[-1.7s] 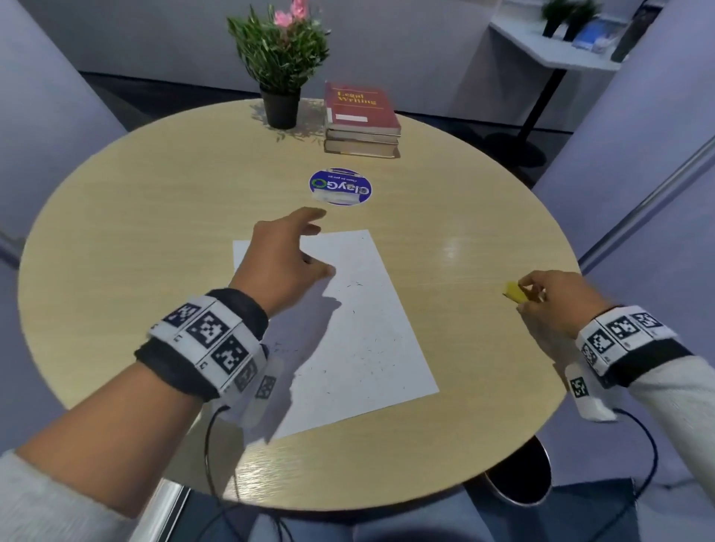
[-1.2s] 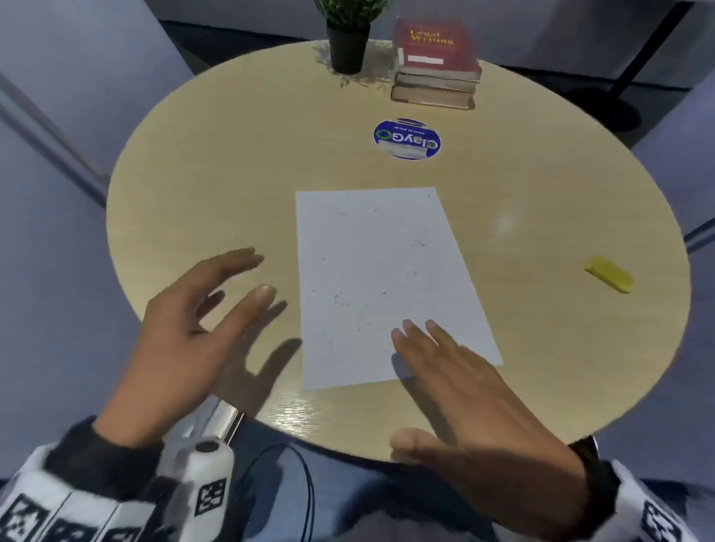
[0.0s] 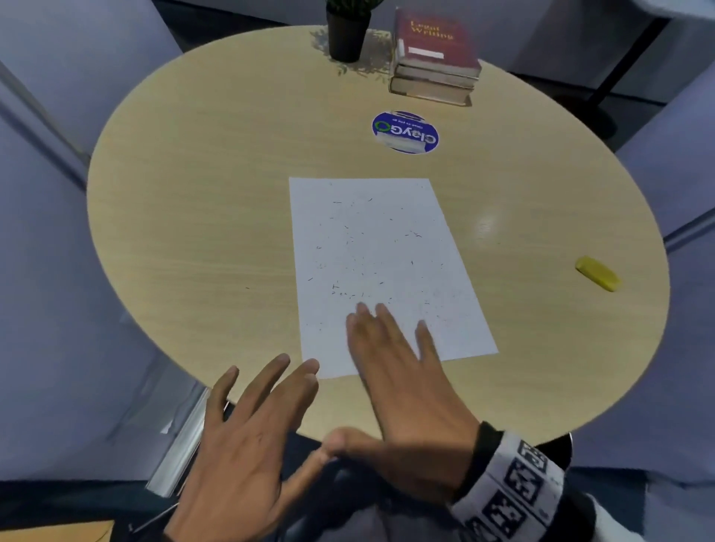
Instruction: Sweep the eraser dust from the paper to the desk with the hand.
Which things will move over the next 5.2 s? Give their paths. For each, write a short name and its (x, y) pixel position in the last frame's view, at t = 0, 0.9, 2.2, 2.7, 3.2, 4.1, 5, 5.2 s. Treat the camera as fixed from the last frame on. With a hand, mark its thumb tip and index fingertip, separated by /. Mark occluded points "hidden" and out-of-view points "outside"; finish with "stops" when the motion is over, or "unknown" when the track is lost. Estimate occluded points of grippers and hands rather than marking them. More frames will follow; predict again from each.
eraser dust: (366, 263) (370, 271) (361, 256) (352, 256) (351, 241) (357, 230) (324, 224) (345, 211)
left hand: (330, 442)/(320, 380) (339, 433)/(320, 374) (351, 446)/(328, 381) (347, 438)/(327, 383) (342, 430)/(328, 385) (347, 428)/(332, 374) (377, 399)/(363, 388) (340, 454)/(332, 396)
right hand: (324, 435)/(351, 315) (399, 390)/(409, 308) (425, 353)/(438, 289) (282, 434)/(270, 336) (337, 335)/(350, 269) (373, 281)/(404, 236) (202, 364)/(221, 283) (340, 269)/(377, 227)

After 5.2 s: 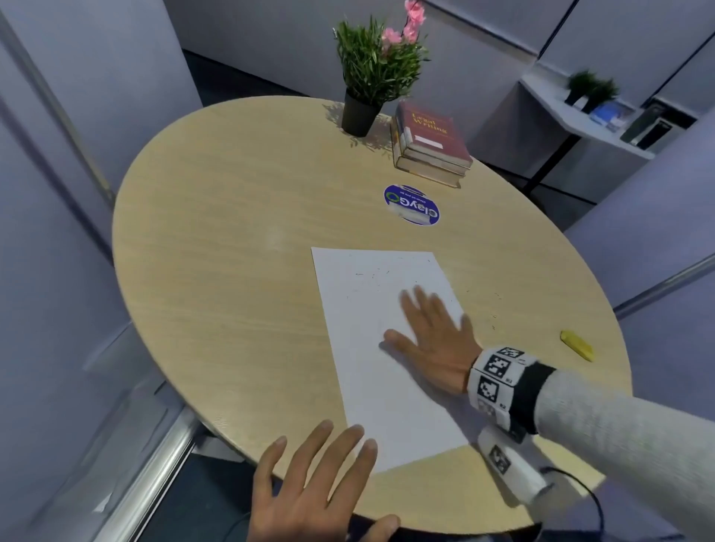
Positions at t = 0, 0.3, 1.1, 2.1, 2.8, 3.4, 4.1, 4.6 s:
white sheet of paper: (393, 344) (393, 344) (393, 344) (395, 374) stops
eraser dust: (391, 279) (509, 329) (516, 328) (530, 328) (530, 328) (530, 328) (530, 328) (507, 292)
left hand: (416, 534)/(385, 467) (344, 489)/(367, 470) (410, 519)/(376, 469) (377, 492)/(355, 440) (384, 481)/(361, 423) (388, 479)/(364, 426) (388, 481)/(363, 421) (388, 485)/(363, 424)
right hand: (383, 333)/(402, 292) (308, 396)/(305, 327) (422, 402)/(413, 334) (302, 419)/(283, 339) (404, 311)/(427, 274) (319, 349)/(327, 281) (346, 315)/(363, 271) (417, 328)/(442, 290)

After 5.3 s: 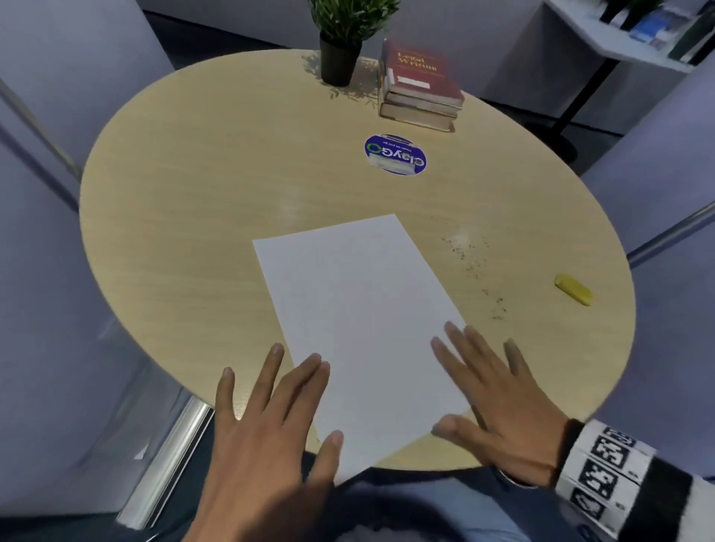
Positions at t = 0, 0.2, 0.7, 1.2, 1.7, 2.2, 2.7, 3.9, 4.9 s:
white sheet of paper: (360, 326) (372, 326) (357, 335) (358, 330) (351, 337) (355, 345) (349, 346) (294, 324) (299, 325)
left hand: (333, 438)/(326, 377) (317, 400)/(330, 375) (344, 385)/(322, 382) (327, 375)/(283, 327) (309, 371)/(278, 327) (308, 369)/(182, 317) (301, 376)/(181, 315) (258, 405)/(250, 339) (306, 370)/(294, 337)
right hand: (441, 431)/(437, 339) (374, 516)/(345, 437) (384, 507)/(354, 394) (373, 471)/(371, 368) (412, 380)/(420, 293) (357, 342)/(373, 266) (314, 271)/(337, 217) (402, 223)/(443, 217) (314, 439)/(327, 391)

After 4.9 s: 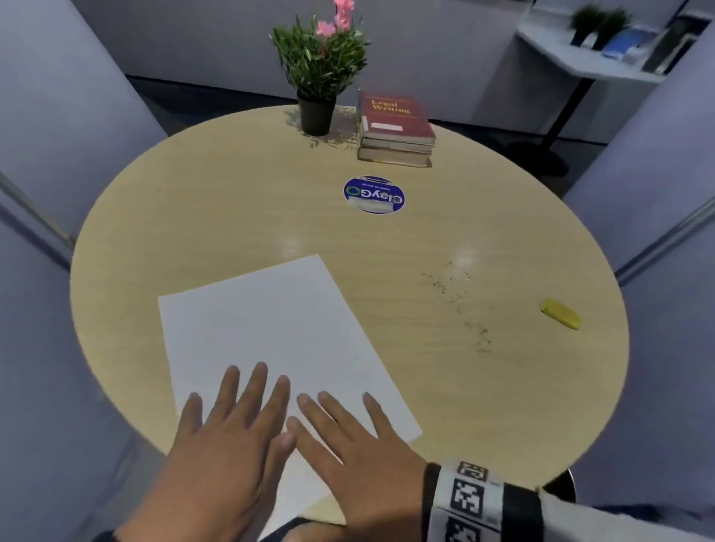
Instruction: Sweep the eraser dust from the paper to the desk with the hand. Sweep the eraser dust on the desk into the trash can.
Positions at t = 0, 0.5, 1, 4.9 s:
white sheet of paper: (274, 380) (301, 347) (332, 337) (332, 337)
black metal trash can: (562, 486) hidden hidden (655, 500)
eraser dust: (460, 302) (460, 302) (460, 302) (498, 341)
left hand: (285, 425)/(277, 389) (288, 392)/(274, 360) (406, 327)/(390, 271) (561, 314)/(507, 264)
right hand: (293, 499)/(313, 441) (419, 456)/(423, 360) (536, 414)/(513, 352) outside

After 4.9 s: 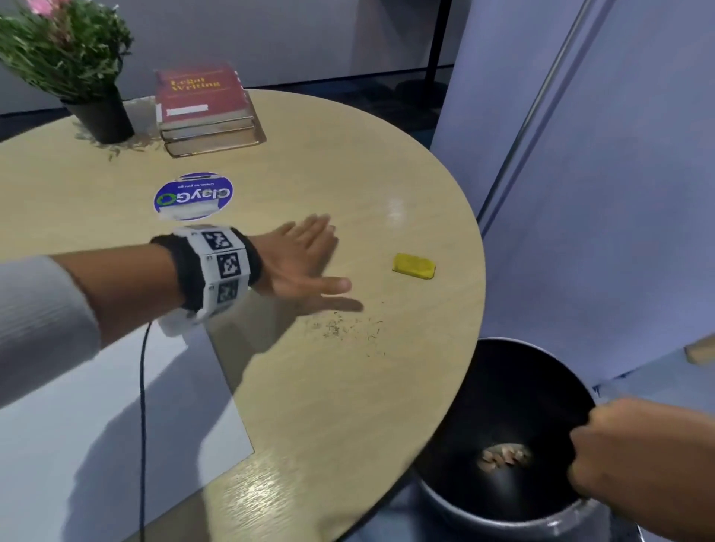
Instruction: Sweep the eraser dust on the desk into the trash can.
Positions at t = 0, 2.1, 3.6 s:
black metal trash can: (508, 441) (498, 454) (500, 464)
eraser dust: (341, 326) (388, 379) (443, 390)
left hand: (364, 286)/(341, 234) (384, 428)/(332, 314) (415, 396)/(374, 295)
right hand: (632, 478)/(673, 506) (569, 458)/(587, 498) (563, 463)/(583, 511)

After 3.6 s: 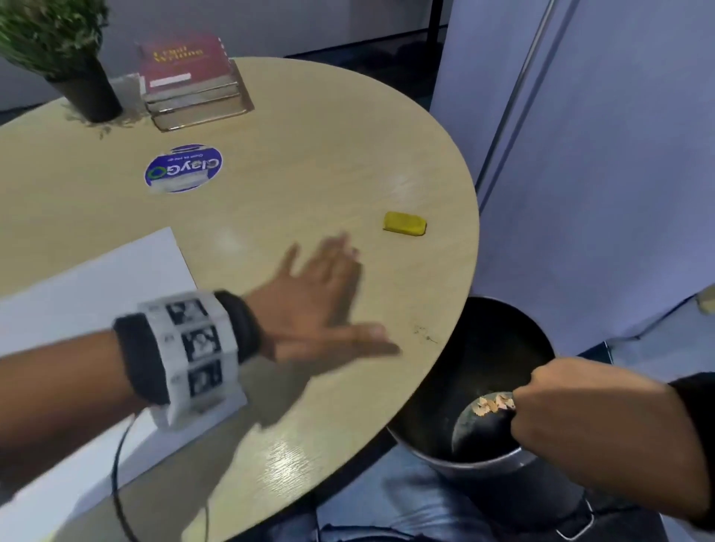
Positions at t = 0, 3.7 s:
black metal trash can: (483, 402) (434, 362)
left hand: (392, 336)/(361, 252) outside/(36, 514)
right hand: (545, 398)/(559, 437) (241, 470)/(219, 420)

